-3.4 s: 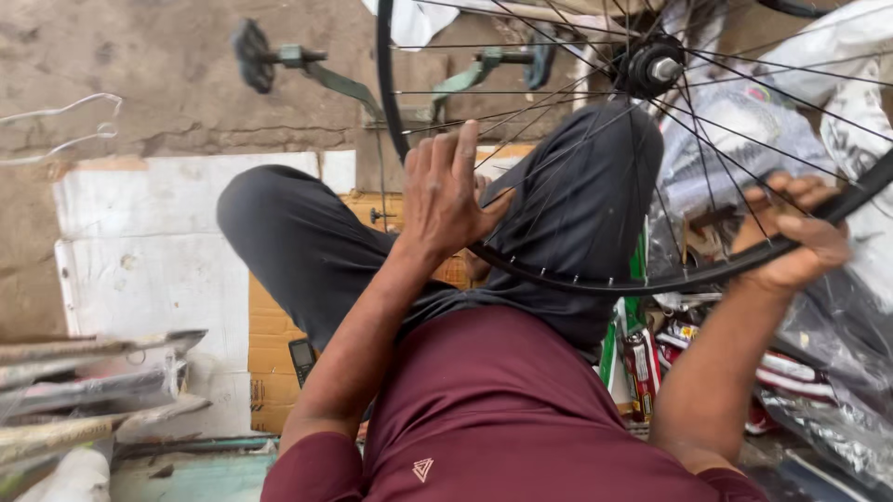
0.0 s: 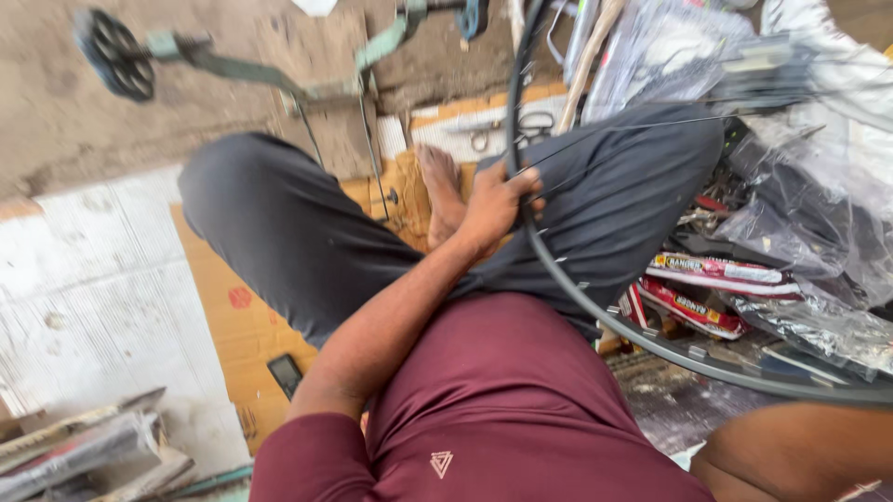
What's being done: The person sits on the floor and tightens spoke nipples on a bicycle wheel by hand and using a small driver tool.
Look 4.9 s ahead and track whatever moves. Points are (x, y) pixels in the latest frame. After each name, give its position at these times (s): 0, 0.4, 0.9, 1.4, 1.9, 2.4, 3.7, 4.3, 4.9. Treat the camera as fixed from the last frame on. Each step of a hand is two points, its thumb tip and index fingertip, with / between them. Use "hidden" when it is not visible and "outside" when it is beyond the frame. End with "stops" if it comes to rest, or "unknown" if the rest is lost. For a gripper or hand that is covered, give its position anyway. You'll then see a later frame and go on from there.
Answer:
black spoked bicycle wheel: (767, 77) (587, 79) (535, 72) (540, 50) (554, 45) (556, 36) (599, 20) outside outside
green truing stand with wooden base: (324, 95) (324, 95) (324, 95) (324, 95) (324, 95) (324, 95) (263, 62) (60, 71) (71, 93)
left hand: (529, 172)/(530, 178) (490, 136)/(476, 67) (515, 137)/(485, 42) (530, 33)/(481, 42) outside outside outside outside (315, 63)/(333, 74)

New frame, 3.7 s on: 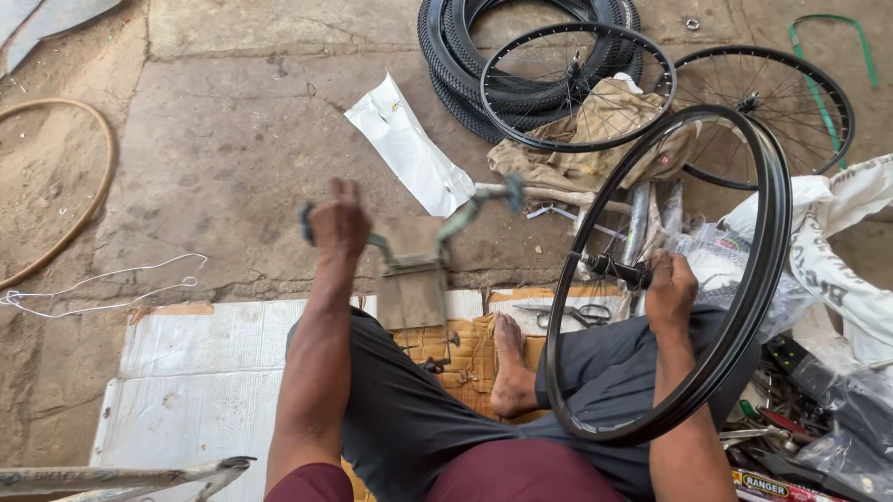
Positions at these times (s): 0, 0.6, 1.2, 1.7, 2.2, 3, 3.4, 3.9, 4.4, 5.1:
black spoked bicycle wheel: (649, 275) (615, 233) (607, 244) (643, 328) (534, 303) (582, 295) (593, 291) (598, 301) (567, 365) (572, 375)
green truing stand with wooden base: (412, 258) (296, 242) (292, 254) (292, 254) (292, 254) (292, 254) (292, 254) (292, 254) hidden hidden
left hand: (344, 201)/(347, 188) (265, 248)/(242, 235) (448, 266)/(455, 274) (430, 299)/(430, 268) (387, 313)/(380, 280) (365, 282)/(411, 285) (424, 279)/(429, 288) (434, 279)/(438, 287) (416, 301)/(429, 318) (420, 297)/(431, 310)
right hand: (660, 251)/(652, 258) (627, 226)/(618, 232) (630, 246)/(623, 247) (665, 310)/(662, 304) (559, 368)/(560, 371) (559, 360)/(560, 363) (577, 356)/(576, 360) (870, 415)/(855, 405) (727, 350)/(712, 354) (779, 389)/(760, 385)

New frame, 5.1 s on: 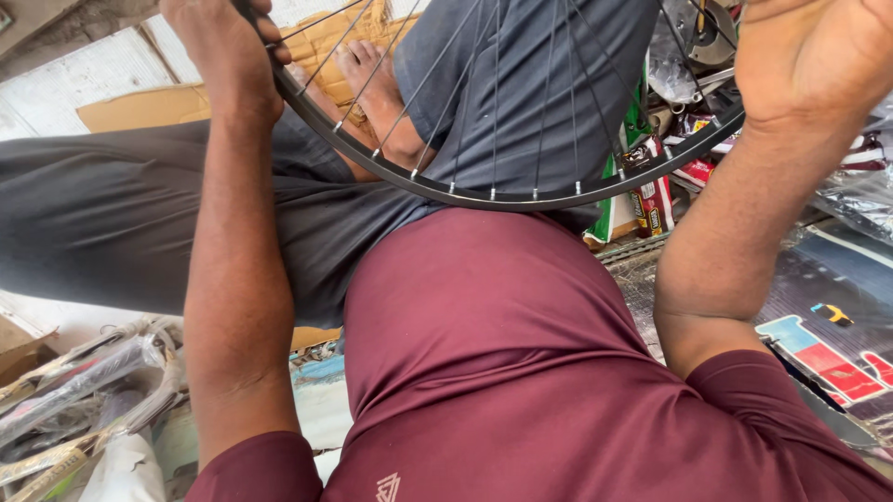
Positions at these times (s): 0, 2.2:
black spoked bicycle wheel: (516, 42) outside

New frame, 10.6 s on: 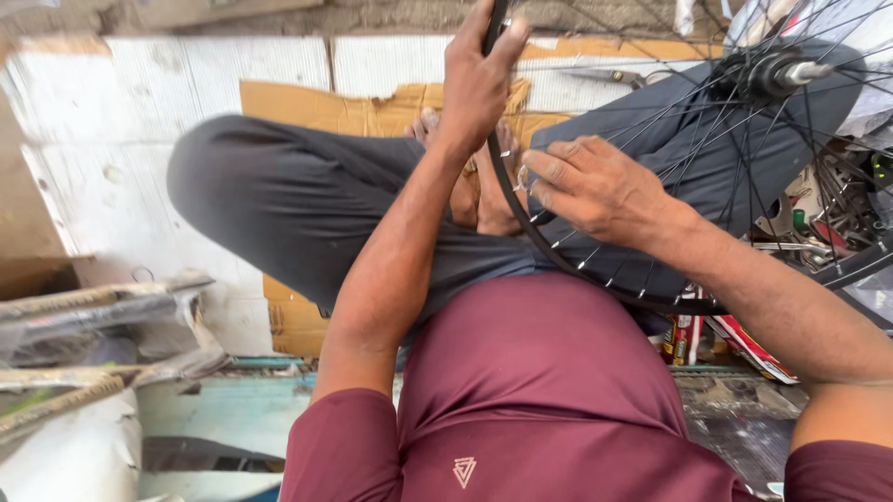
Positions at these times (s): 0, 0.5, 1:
black spoked bicycle wheel: (767, 72) (785, 80) (793, 79)
round silver spoke wrench: (527, 177) (553, 171) (533, 184)
left hand: (520, 25)/outside (510, 55)/(526, 44) (511, 59)/(517, 52)
right hand: (554, 195)/(541, 180) (553, 200)/(558, 175) (554, 204)/(535, 175)

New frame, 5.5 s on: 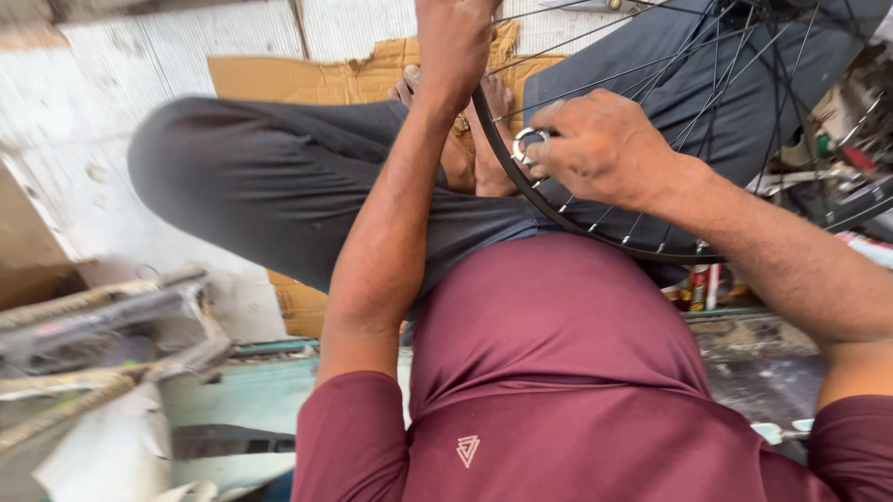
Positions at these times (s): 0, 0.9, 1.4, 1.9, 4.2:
black spoked bicycle wheel: (760, 28) (741, 47) (769, 18) (750, 48) outside
left hand: outside/(484, 10) outside/(492, 19) outside/(496, 26) (486, 3)/(483, 33) (507, 1)/(514, 12)
right hand: (539, 165)/(530, 148) (537, 179)/(521, 139) (528, 172)/(530, 153) (542, 176)/(539, 148) (551, 171)/(545, 158)

